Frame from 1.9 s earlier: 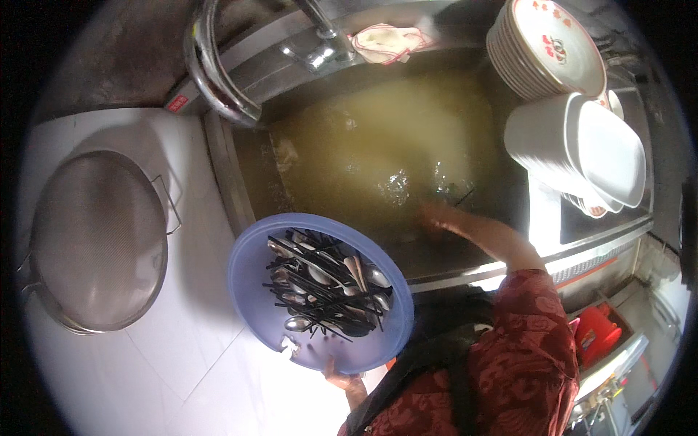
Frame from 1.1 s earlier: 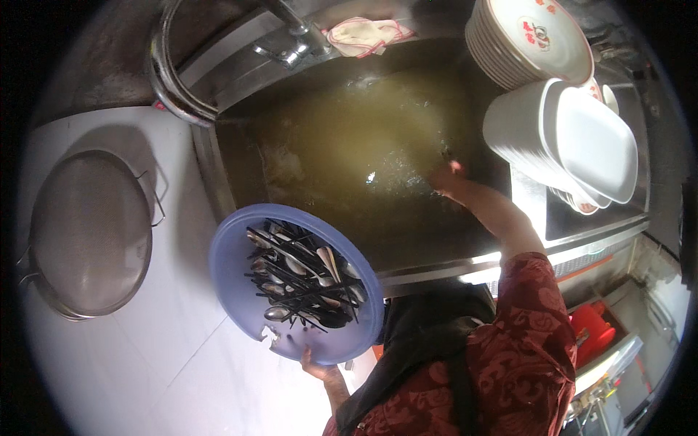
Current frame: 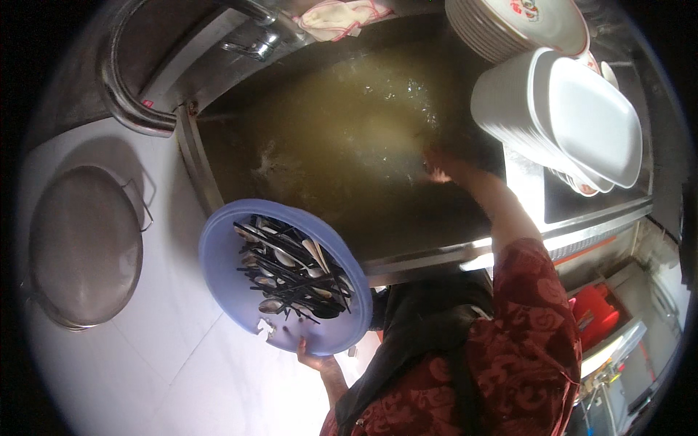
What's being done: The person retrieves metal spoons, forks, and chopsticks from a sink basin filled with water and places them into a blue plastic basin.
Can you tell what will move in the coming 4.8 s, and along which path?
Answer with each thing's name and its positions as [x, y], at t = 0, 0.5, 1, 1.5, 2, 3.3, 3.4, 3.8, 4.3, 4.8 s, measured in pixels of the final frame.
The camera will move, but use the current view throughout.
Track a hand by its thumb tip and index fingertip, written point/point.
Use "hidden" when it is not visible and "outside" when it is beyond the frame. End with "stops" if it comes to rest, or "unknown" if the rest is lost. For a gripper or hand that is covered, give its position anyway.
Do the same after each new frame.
blue plastic basin: [286, 278] [284, 276] [288, 270] [285, 274] [294, 262] [296, 277] [296, 274] [299, 264] [292, 275] [293, 263]
bunch of black chopsticks and metal spoons: hidden hidden hidden [411, 169] [429, 169] hidden hidden hidden hidden hidden
left hand: [304, 341]/[303, 326] [307, 342]/[301, 327] [307, 337]/[302, 324] [308, 335]/[302, 324] [303, 328]/[299, 315] [314, 344]/[309, 333] [314, 343]/[309, 334] [310, 339]/[307, 327] [290, 332]/[281, 321] [293, 331]/[282, 318]
right hand: [424, 166]/[426, 158] [395, 194]/[395, 188] [390, 198]/[391, 195] [438, 180]/[439, 176] [457, 191]/[452, 197] [403, 167]/[406, 165] [406, 176]/[405, 174] [408, 157]/[404, 155] [389, 320]/[386, 319] [389, 279]/[384, 274]

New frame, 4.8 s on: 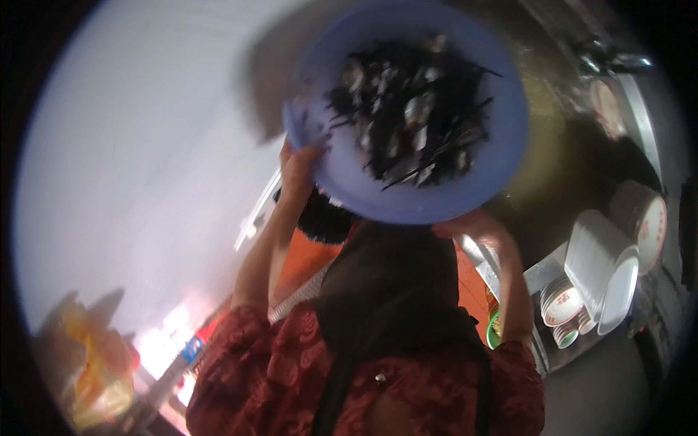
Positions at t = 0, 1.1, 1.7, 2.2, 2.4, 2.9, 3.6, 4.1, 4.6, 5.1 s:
blue plastic basin: [407, 111] [358, 116] [355, 110] [359, 108] [356, 109] [355, 109] [366, 104] [383, 102] [401, 103] [396, 105]
bunch of black chopsticks: hidden hidden hidden [508, 157] [526, 156] [487, 160] [429, 169] [511, 179] [597, 192] hidden
left hand: [314, 150]/[311, 128] [287, 160]/[295, 153] [291, 162]/[292, 146] [296, 159]/[299, 146] [293, 159]/[295, 149] [290, 160]/[292, 152] [298, 155]/[298, 136] [303, 152]/[301, 123] [312, 146]/[307, 117] [322, 142]/[313, 117]
right hand: [448, 214]/[440, 206] [447, 169]/[449, 163] [469, 205]/[469, 201] [513, 169]/[516, 164] [527, 171]/[530, 170] [465, 171]/[469, 170] [432, 174]/[435, 170] [502, 192]/[507, 189] [578, 171]/[587, 167] [428, 119]/[454, 86]

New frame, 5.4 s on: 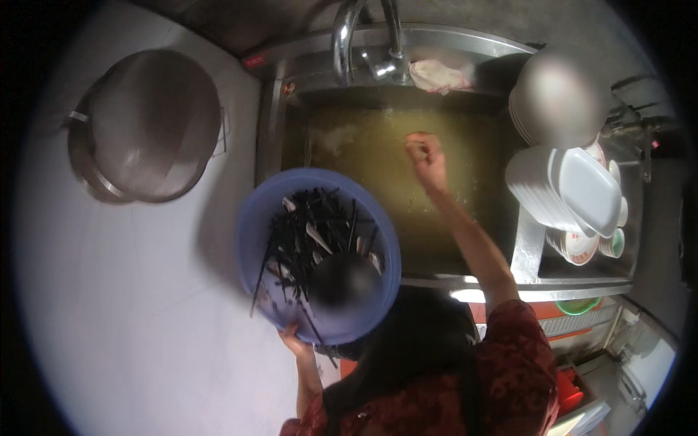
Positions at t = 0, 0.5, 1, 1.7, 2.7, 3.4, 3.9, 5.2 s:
blue plastic basin: [318, 256] [309, 284] [310, 291] [310, 288] [302, 282] [314, 258] [317, 253] [313, 295]
bunch of metal spoons and chopsticks: hidden hidden hidden hidden hidden [421, 200] [403, 218] hidden
left hand: [294, 326]/[285, 311] [296, 337]/[284, 325] [289, 344]/[291, 340] [291, 341]/[285, 333] [287, 338]/[282, 331] [293, 324]/[280, 308] [292, 320]/[276, 303] [295, 348]/[282, 336]
right hand: [409, 150]/[415, 140] [399, 138]/[406, 130] [351, 165]/[349, 153] [357, 242]/[355, 231] [350, 253]/[350, 251] [427, 207]/[425, 199] [415, 232]/[416, 218] [337, 193]/[337, 176]

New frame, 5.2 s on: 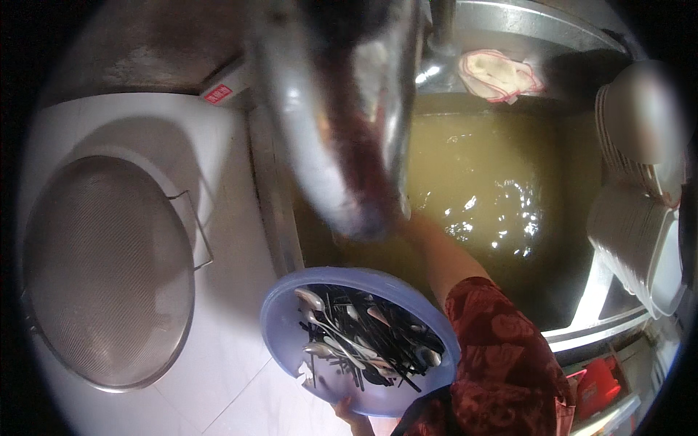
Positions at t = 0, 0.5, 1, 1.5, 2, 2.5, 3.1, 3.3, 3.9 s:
blue plastic basin: [360, 341] [358, 336] [356, 325] [345, 336] [347, 329] [351, 319] [347, 323] [345, 320] [357, 310]
left hand: [347, 401]/[332, 387] [343, 397]/[335, 383] [339, 393]/[338, 382] [334, 395]/[332, 382] [337, 391]/[337, 380] [340, 388]/[338, 373] [340, 393]/[334, 379] [346, 393]/[335, 381] [343, 383]/[331, 364]
right hand: [373, 213]/[370, 193] [395, 270]/[391, 258] [447, 190]/[443, 189] [498, 139]/[499, 132] [531, 208]/[536, 201] [515, 238]/[521, 232] [478, 236]/[481, 230] [463, 251]/[463, 245] [501, 254]/[503, 241]

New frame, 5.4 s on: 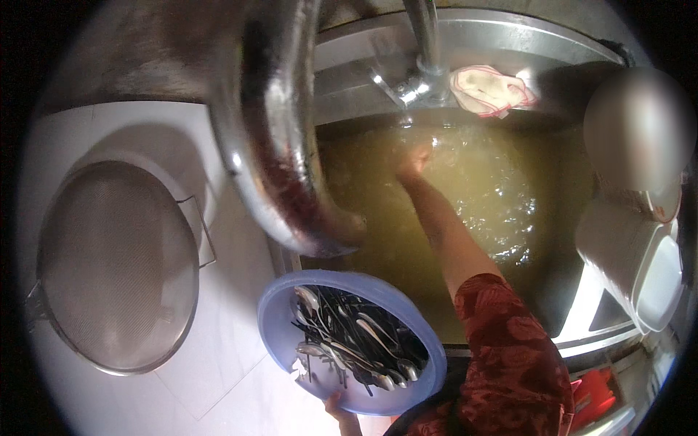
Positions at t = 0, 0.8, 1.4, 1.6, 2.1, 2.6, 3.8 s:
blue plastic basin: [351, 342] [355, 328] [349, 327] [347, 330] [346, 332] [349, 313] [352, 335]
left hand: [336, 398]/[326, 381] [336, 389]/[328, 372] [333, 388]/[332, 378] [333, 389]/[332, 379] [330, 390]/[331, 377] [331, 382]/[331, 371] [333, 391]/[332, 379]
right hand: [389, 164]/[404, 148] [505, 170]/[513, 157] [448, 247]/[451, 238] [423, 263]/[424, 254] [381, 262]/[379, 254] [475, 252]/[477, 242] [396, 222]/[394, 211]

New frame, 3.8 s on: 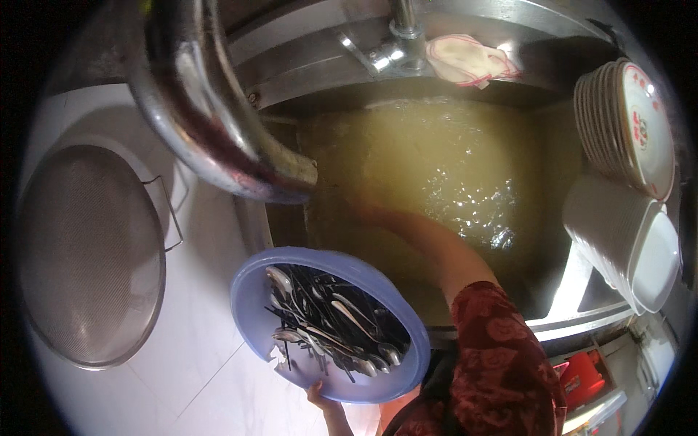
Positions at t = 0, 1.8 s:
blue plastic basin: [329, 325] [374, 301]
left hand: [315, 384]/[313, 371] [333, 361]/[327, 349]
right hand: [366, 205]/[363, 195] [579, 316]/[585, 303]

